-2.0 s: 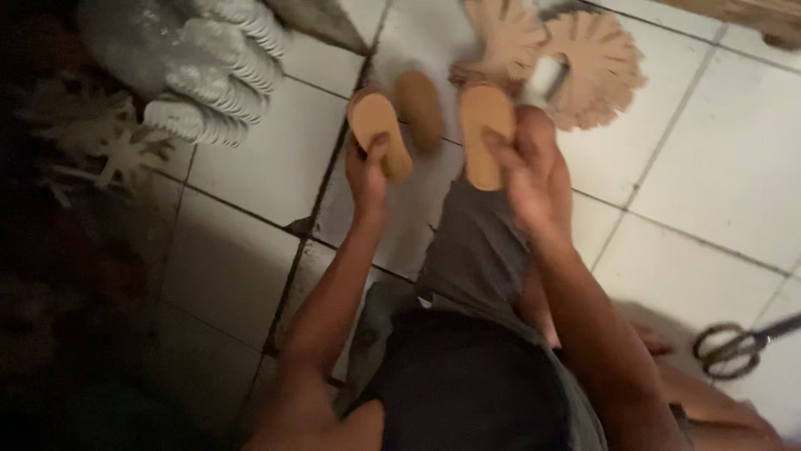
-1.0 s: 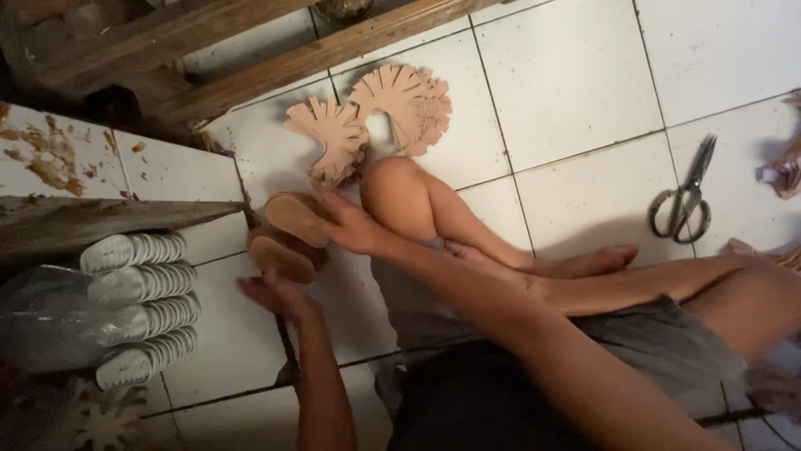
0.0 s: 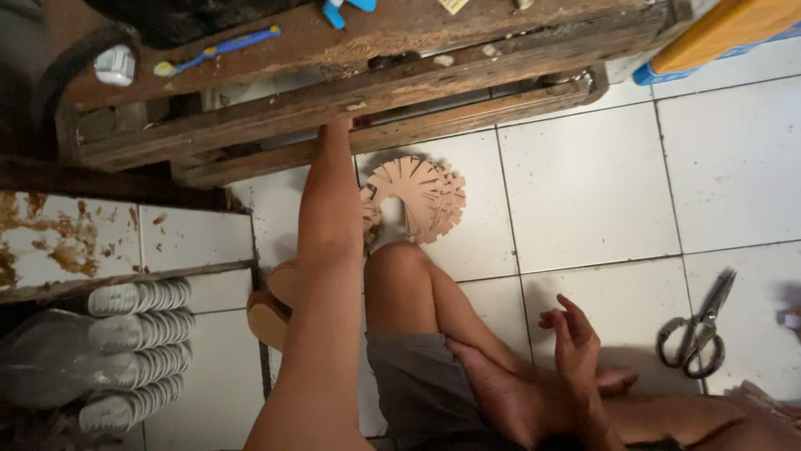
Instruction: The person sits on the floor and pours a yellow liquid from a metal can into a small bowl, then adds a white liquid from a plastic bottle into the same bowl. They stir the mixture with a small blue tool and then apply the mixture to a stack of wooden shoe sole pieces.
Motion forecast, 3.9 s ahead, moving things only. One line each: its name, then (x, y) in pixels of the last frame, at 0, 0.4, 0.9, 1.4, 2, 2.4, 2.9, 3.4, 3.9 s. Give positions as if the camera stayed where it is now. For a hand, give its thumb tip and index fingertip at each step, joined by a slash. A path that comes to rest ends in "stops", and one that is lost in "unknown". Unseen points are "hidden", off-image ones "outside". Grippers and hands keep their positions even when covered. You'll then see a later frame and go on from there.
shiny steel bowl: hidden hidden (553, 191) (589, 252) (677, 268) outside (567, 178) (476, 129) (484, 133)
yellow glue-stained bowl: hidden hidden (554, 206) (577, 255) (585, 255) (568, 254) stops
blue toothbrush: (220, 49) (220, 49) (220, 49) (220, 49) (220, 49) (220, 49) (220, 49) (220, 49) (305, 129)
left hand: (356, 62)/(349, 54) (376, 71)/(376, 65) (500, 189)/(501, 185) (542, 255)/(542, 258) (538, 251)/(539, 251) (529, 250)/(531, 251) (460, 243)/(459, 228) (198, 81)/(176, 59) (290, 193)/(276, 178)
right hand: (556, 315)/(558, 298) (558, 308)/(561, 293) (576, 297)/(586, 281) (545, 267)/(595, 223) (668, 262)/(672, 225) outside (628, 182)/(571, 161) (516, 124)/(511, 117) (563, 293)/(580, 269)

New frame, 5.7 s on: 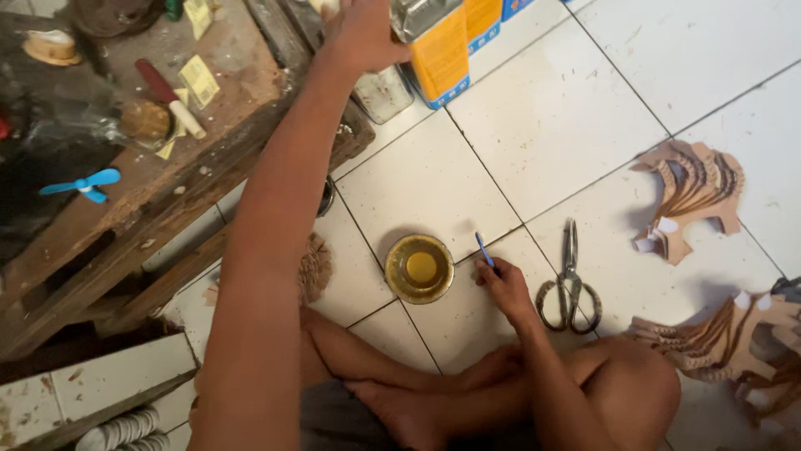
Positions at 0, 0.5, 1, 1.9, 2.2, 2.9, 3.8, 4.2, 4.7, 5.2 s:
blue toothbrush: (484, 252) (491, 244) (493, 246) (495, 252) (451, 362) stops
orange metal can: (434, 50) (434, 50) (454, 77) (494, 131) (506, 141) (491, 154) (527, 214) (529, 229) stops
small white can cap: hidden hidden hidden (446, 84) (446, 84) (446, 84) (446, 84) (505, 221) (501, 222) (482, 189)
right hand: (479, 262)/(476, 272) (487, 257)/(481, 263) (487, 258)/(484, 270) (499, 264)/(503, 249) (501, 231)/(551, 201) (493, 182)/(518, 129) (518, 283)/(558, 225) (516, 291)/(581, 243) (514, 289)/(575, 247) (513, 289)/(576, 249)

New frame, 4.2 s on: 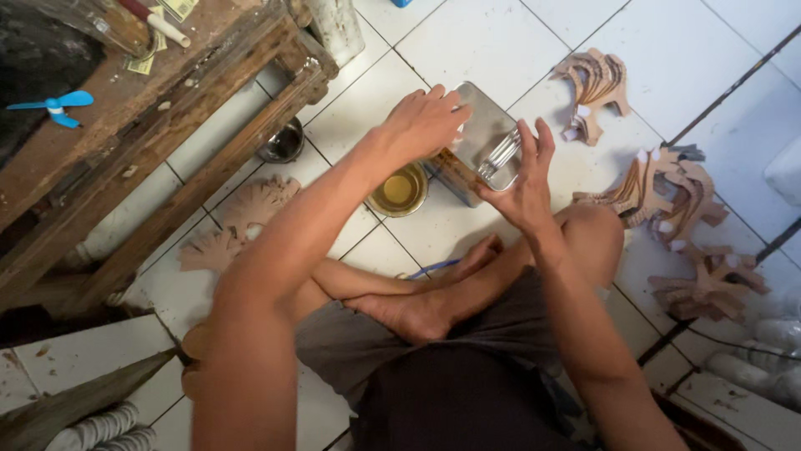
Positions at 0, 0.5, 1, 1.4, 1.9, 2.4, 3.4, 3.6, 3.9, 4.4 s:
small white can cap: (458, 124) (455, 126) (436, 93) (302, 175) (343, 221) (351, 213) (362, 209) stops
left hand: (456, 135)/(460, 113) (458, 138)/(451, 114) (445, 101)/(435, 84) (303, 173)/(293, 159) (331, 217)/(334, 209) (338, 212)/(348, 208) (346, 212)/(351, 206) stops
right hand: (476, 188)/(520, 123) (474, 186)/(516, 130) (473, 188)/(517, 133) (473, 193)/(539, 144) (489, 183)/(520, 123) (496, 206)/(491, 136) (487, 197)/(458, 131) (486, 195)/(458, 129) (487, 196)/(459, 128) (482, 195)/(452, 128)

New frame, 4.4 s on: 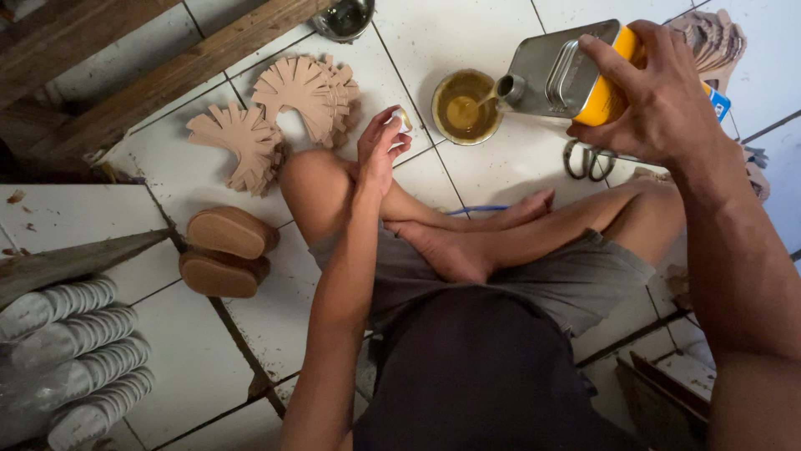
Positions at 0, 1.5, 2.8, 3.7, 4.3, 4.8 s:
orange metal can: (588, 75) (577, 96) outside outside stops
small white can cap: (400, 120) (489, 85) hidden outside hidden hidden
left hand: (397, 121)/(399, 109) (516, 93)/(512, 63) (348, 156)/(346, 144) (385, 165)/(381, 159) (628, 219)/(633, 215) (484, 139)/(484, 139)
right hand: (576, 138)/(586, 45) (558, 144)/(617, 64) outside outside outside outside

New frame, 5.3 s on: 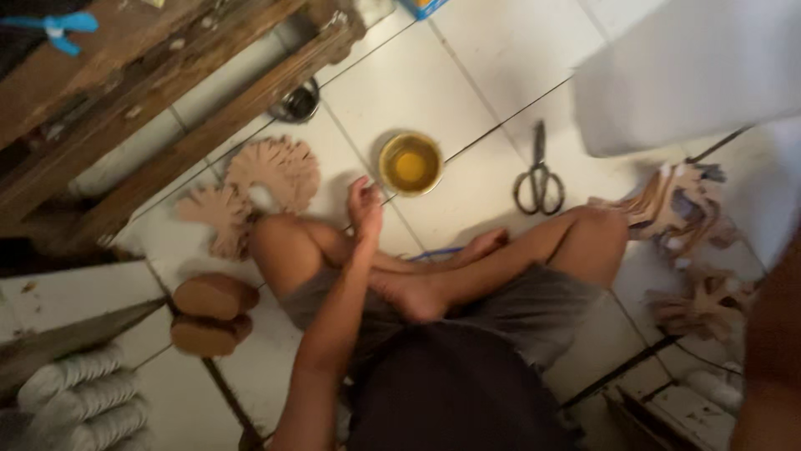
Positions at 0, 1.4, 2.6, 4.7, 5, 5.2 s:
white plastic jug: hidden (523, 126) (521, 120) (489, 91) (491, 83) (495, 81)
left hand: (379, 178)/(368, 168) (500, 58)/(513, 50) (521, 78)/(508, 54) unknown

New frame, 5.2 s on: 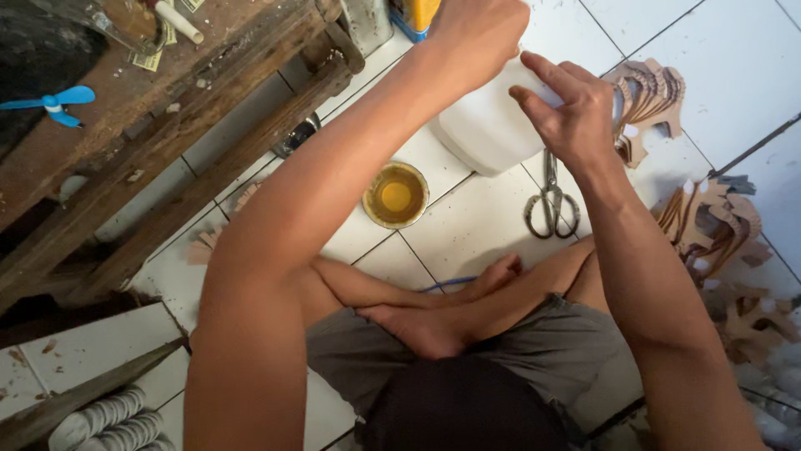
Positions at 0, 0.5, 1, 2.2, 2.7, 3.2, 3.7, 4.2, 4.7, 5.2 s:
white plastic jug: (498, 119) (508, 89) (522, 49) (498, 94) (523, 85) (547, 76) (547, 76) (547, 76) (538, 73) (503, 95)
white jug cap: hidden outside (420, 86) (438, 161) (460, 167) (453, 178) (456, 205) (450, 184) (448, 150) (444, 142)
left hand: (504, 49)/(501, 37) (466, 7)/outside (426, 105)/(413, 65) (444, 182)/(430, 142) (466, 192)/(456, 145) (459, 202)/(448, 156) (452, 223)/(448, 182) (458, 206)/(446, 165) (456, 170)/(440, 131) (451, 163)/(436, 123)
right hand: (516, 93)/(528, 58) (535, 65)/(549, 26) (542, 59)/(547, 24) (487, 163)/(474, 138) unknown

